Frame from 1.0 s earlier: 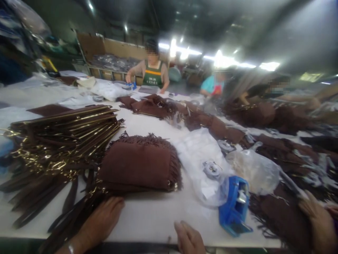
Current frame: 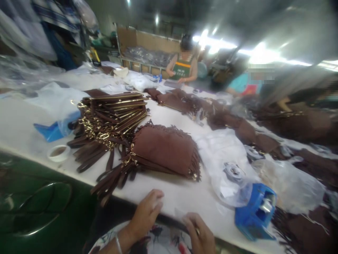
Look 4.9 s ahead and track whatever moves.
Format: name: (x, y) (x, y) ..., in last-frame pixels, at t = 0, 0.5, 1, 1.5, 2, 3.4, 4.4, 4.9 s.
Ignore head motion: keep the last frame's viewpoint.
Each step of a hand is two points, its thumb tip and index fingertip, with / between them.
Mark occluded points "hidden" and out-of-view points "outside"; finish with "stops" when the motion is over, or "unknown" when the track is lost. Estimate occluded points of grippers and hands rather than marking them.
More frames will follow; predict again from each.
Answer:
small clear plastic sleeve: (178, 217) (151, 214) (131, 205) (121, 203) (114, 193) (125, 172) (111, 178) (115, 179)
left hand: (161, 202)/(165, 198) (156, 203)/(150, 209) (133, 202)/(132, 209) (121, 199)/(121, 213) (110, 194)/(110, 205) (121, 171)/(122, 179) (106, 178)/(108, 187) (112, 179)/(114, 187)
right hand: (188, 221)/(185, 223) (161, 196)/(162, 197) (136, 197)/(139, 205) (127, 195)/(128, 204) (121, 184)/(125, 190) (125, 165)/(127, 172) (121, 165)/(124, 172) (121, 164)/(126, 173)

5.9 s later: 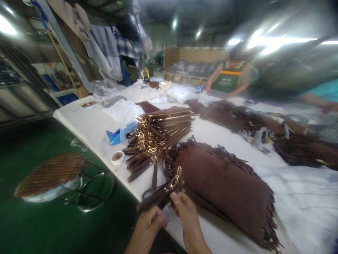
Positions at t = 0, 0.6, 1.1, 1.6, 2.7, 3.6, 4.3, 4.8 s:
small clear plastic sleeve: (167, 215) (169, 213) (175, 211) (179, 204) (212, 239) (204, 252) (200, 250) (202, 248)
brown fringed clutch bag: (226, 188) (226, 188) (226, 188) (226, 188) (239, 197) (246, 207) stops
left hand: (166, 214)/(164, 223) (169, 212)/(168, 220) (175, 209)/(175, 215) (177, 202)/(181, 204) (200, 216)/(198, 204) (175, 221)/(191, 203) (198, 235)/(204, 246) (201, 231)/(207, 240)
right hand: (174, 192)/(177, 205) (174, 195)/(177, 207) (181, 206)/(178, 207) (186, 196)/(186, 202) (216, 225)/(217, 235) (215, 225)/(211, 232) (212, 226)/(207, 231) (215, 227)/(210, 227)

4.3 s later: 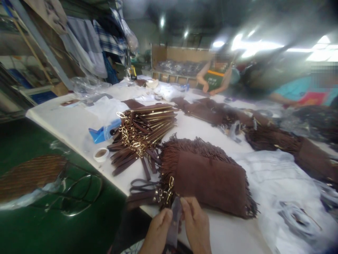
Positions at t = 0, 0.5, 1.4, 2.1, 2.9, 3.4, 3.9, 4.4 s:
small clear plastic sleeve: (174, 222) (175, 219) (177, 210) (178, 216) (176, 210) (174, 231) stops
left hand: (172, 209)/(178, 219) (174, 206)/(181, 214) (177, 195)/(176, 204) (180, 194)/(178, 200) (174, 204)/(177, 214) (178, 208)/(175, 213) (179, 210)/(176, 214) (179, 212)/(176, 212)
right hand: (184, 201)/(181, 207) (187, 201)/(184, 203) (183, 206)/(181, 211) (184, 198)/(180, 205) (179, 213)/(177, 211) (181, 224)/(176, 212) (183, 226)/(178, 212) (183, 229)/(177, 212)

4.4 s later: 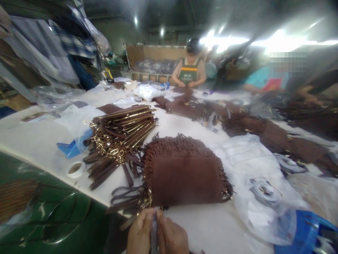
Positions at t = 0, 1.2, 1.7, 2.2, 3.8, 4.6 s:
right hand: (162, 228)/(157, 212) outside outside outside (163, 213)/(155, 215) (161, 211)/(164, 210)

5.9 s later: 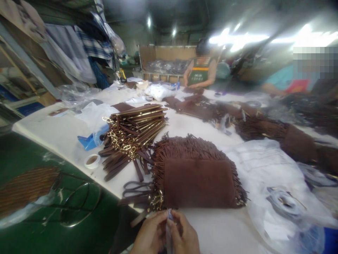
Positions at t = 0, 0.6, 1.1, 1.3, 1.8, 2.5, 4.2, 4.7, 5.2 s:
small clear plastic sleeve: (169, 231) (173, 232) (174, 230) (174, 230) (169, 233) (174, 210) stops
left hand: (168, 212)/(167, 214) (169, 215)/(168, 219) (173, 216)/(173, 214) (172, 216)/(171, 220) (171, 209)/(169, 216) (158, 202)/(161, 201) unknown
right hand: (171, 220)/(169, 214) (174, 224)/(176, 223) unknown

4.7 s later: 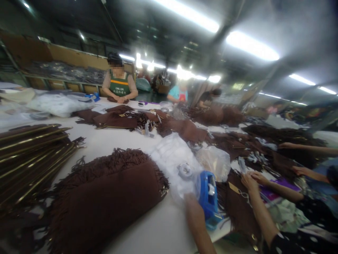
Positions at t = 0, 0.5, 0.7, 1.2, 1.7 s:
right hand: (191, 205)/(185, 198) (184, 203)/(183, 208) (184, 205)/(184, 210) (193, 207)/(186, 204) (194, 208)/(188, 209)

